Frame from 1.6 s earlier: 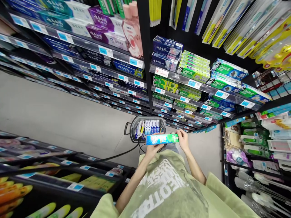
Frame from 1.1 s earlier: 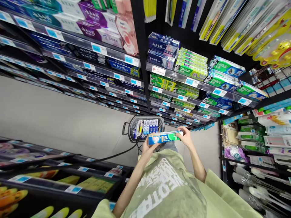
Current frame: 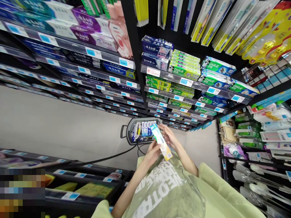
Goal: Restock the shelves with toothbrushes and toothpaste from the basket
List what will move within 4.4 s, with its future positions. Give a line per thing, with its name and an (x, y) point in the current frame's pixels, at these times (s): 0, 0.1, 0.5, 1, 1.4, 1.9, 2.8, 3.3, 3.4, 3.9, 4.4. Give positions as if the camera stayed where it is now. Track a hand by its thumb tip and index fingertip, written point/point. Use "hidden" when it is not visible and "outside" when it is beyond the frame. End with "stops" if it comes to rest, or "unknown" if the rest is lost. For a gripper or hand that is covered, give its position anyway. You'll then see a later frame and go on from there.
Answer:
green and blue Darlie toothpaste box: (161, 142) (155, 139) (149, 139) (150, 138) (153, 137) (153, 136) (158, 138) (159, 140) (158, 141) (154, 143) (158, 142)
left hand: (161, 144)/(160, 138) (157, 142)/(155, 136) (154, 141)/(148, 134) (149, 140)/(143, 133) (147, 139)/(139, 133) (145, 139)/(138, 133) (142, 138)/(142, 133) (146, 139)/(146, 136) (145, 139)/(145, 136) (142, 140)/(142, 141) (148, 144)/(146, 139)
right hand: (165, 128)/(160, 125) (167, 129)/(159, 130) (164, 139)/(163, 134) (166, 136)/(166, 132) (168, 134)/(169, 130) (169, 133)/(169, 130) (170, 133)/(169, 129) (171, 131)/(173, 137) (170, 132)/(172, 139) (166, 134)/(167, 140) (169, 133)/(168, 137)

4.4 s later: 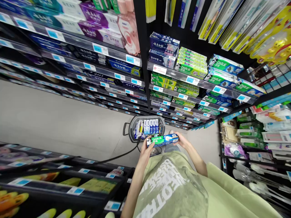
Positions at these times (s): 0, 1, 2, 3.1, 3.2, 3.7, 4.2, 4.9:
green and blue Darlie toothpaste box: (163, 140) (183, 132) (250, 86) (249, 90) (248, 90) (250, 91) (250, 86) (250, 86)
left hand: (153, 142)/(151, 136) (177, 138)/(179, 130) (253, 91)/(255, 83) (259, 92)/(253, 83) (258, 91)/(254, 83) (258, 92)/(255, 84) (236, 116)/(239, 115) (176, 140)/(178, 138)
right hand: (173, 132)/(172, 135) (195, 121)/(192, 124) (222, 113)/(215, 115) (219, 113)/(215, 114) (219, 113)/(214, 114) (214, 113)/(210, 115) (200, 113)/(198, 114) (174, 126)/(174, 126)

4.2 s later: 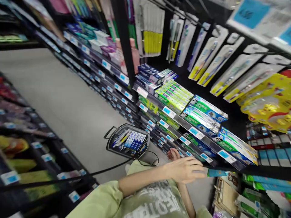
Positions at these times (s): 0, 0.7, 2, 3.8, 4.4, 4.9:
white and blue Lengsuanling toothpaste box: (141, 142) (141, 142) (141, 142) (139, 141) (115, 152) (110, 158)
left hand: (196, 178)/(204, 179) (122, 173)/(129, 171) (138, 159)/(140, 155) (138, 167)/(141, 166) (115, 165)/(117, 161) (96, 159)/(99, 155)
right hand: (171, 150)/(171, 150) (138, 153)/(141, 152) (136, 144)/(140, 143) (135, 145)/(137, 145) (118, 157)/(119, 153) (118, 156)/(122, 153)

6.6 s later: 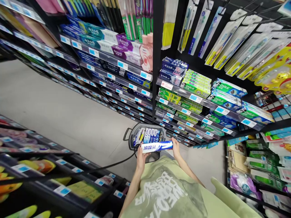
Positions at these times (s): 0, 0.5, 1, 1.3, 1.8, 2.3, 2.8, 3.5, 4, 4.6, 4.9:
white and blue Lengsuanling toothpaste box: (157, 147) (158, 146) (156, 146) (156, 145) (153, 149) (153, 149) (153, 149) (152, 150) stops
left hand: (141, 147)/(142, 142) (141, 147)/(143, 142) (141, 150)/(141, 143) (146, 151)/(141, 145) (137, 149)/(139, 149) (137, 150)/(139, 150) (140, 152)/(137, 147) (136, 152)/(133, 149) (133, 146)/(132, 143) (133, 147)/(133, 144) (133, 147)/(135, 143)
right hand: (172, 138)/(169, 141) (173, 138)/(169, 140) (170, 141)/(170, 135) (169, 137)/(169, 134) (164, 139)/(164, 140) (165, 140)/(164, 140) (165, 144)/(166, 140) (163, 152)/(163, 143) (160, 154)/(161, 145) (164, 152)/(161, 148) (164, 154)/(159, 152)

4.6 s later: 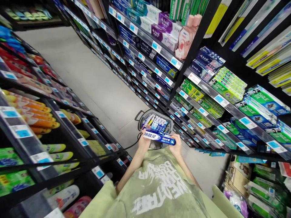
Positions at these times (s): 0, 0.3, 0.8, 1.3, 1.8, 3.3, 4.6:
white and blue Lengsuanling toothpaste box: (159, 137) (159, 137) (154, 136) (151, 136) (158, 138) (166, 141) (176, 125)
left hand: (145, 128)/(145, 125) (146, 128)/(147, 125) (154, 135)/(153, 128) (145, 133)/(143, 126) (144, 129)/(144, 124) (159, 134)/(156, 130) (162, 149)/(162, 151)
right hand: (171, 143)/(170, 138) (170, 145)/(167, 142) (164, 147)/(164, 148) (165, 147)/(163, 147) (168, 147)/(171, 143) (171, 150)/(173, 146) (177, 130)/(177, 131)

